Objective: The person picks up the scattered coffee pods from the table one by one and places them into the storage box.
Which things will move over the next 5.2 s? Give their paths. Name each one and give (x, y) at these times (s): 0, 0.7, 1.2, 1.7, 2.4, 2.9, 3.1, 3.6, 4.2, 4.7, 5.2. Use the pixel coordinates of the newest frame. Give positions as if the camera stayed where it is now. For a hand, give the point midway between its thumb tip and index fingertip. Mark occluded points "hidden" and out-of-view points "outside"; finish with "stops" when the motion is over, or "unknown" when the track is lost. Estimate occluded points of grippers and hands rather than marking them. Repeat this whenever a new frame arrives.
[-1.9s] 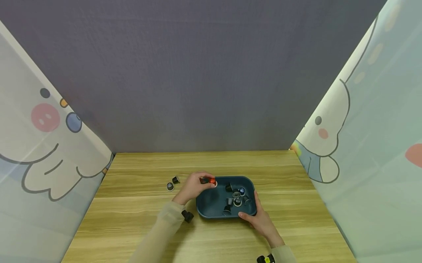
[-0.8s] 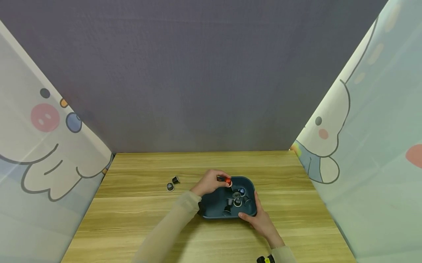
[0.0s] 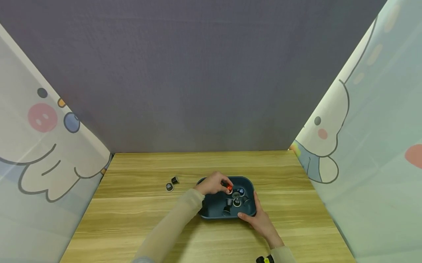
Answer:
left hand: (231, 193) (231, 198) (232, 197) (234, 194) (232, 190) (225, 188) (221, 187) (208, 188) (184, 187) (169, 185) (167, 186)

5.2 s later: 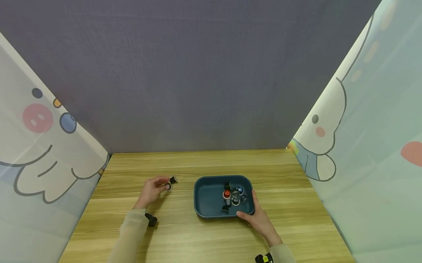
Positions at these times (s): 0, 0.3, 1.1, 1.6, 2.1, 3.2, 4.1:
dark blue-gray coffee pod: (167, 186) (168, 187) (168, 187) (168, 187) (169, 185) (175, 178) (186, 176)
left hand: (165, 186) (166, 187) (166, 191) (166, 190) (168, 188) (174, 181) (186, 178)

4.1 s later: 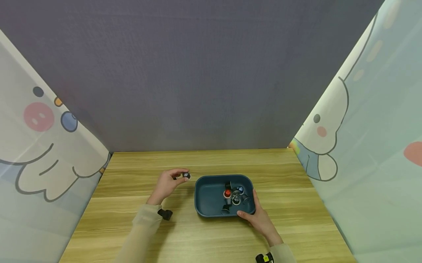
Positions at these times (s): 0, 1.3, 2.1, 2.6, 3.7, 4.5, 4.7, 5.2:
dark blue-gray coffee pod: (187, 175) (210, 174) (219, 177) (224, 179) (224, 186) (223, 191) stops
left hand: (186, 178) (212, 176) (221, 180) (225, 182) (227, 191) (226, 196) (227, 195) (228, 192)

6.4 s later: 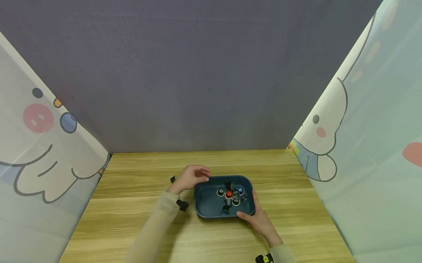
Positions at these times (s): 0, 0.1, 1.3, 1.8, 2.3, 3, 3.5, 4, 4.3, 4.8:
black coffee pod: (173, 179) (173, 179) (173, 179) (173, 179) (174, 181) (173, 181) (174, 178) (180, 178) (183, 177) (188, 176)
left hand: (209, 178) (206, 177) (173, 176) (173, 179) (175, 184) (174, 184) (176, 181) (181, 180) (184, 180) (191, 179)

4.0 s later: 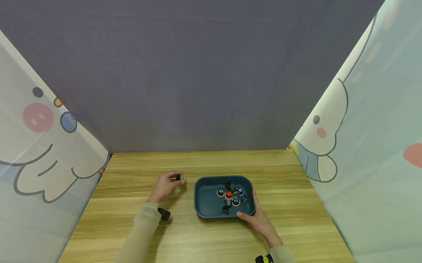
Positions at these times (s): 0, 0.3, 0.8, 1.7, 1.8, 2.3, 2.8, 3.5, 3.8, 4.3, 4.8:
black coffee pod: (180, 178) (183, 177) (189, 176) (205, 176) (207, 176) (217, 175) (223, 179) (227, 186) (231, 195) (235, 202) (236, 208)
left hand: (181, 180) (184, 179) (191, 179) (209, 179) (211, 179) (220, 179) (226, 182) (230, 191) (234, 200) (238, 208) (238, 207)

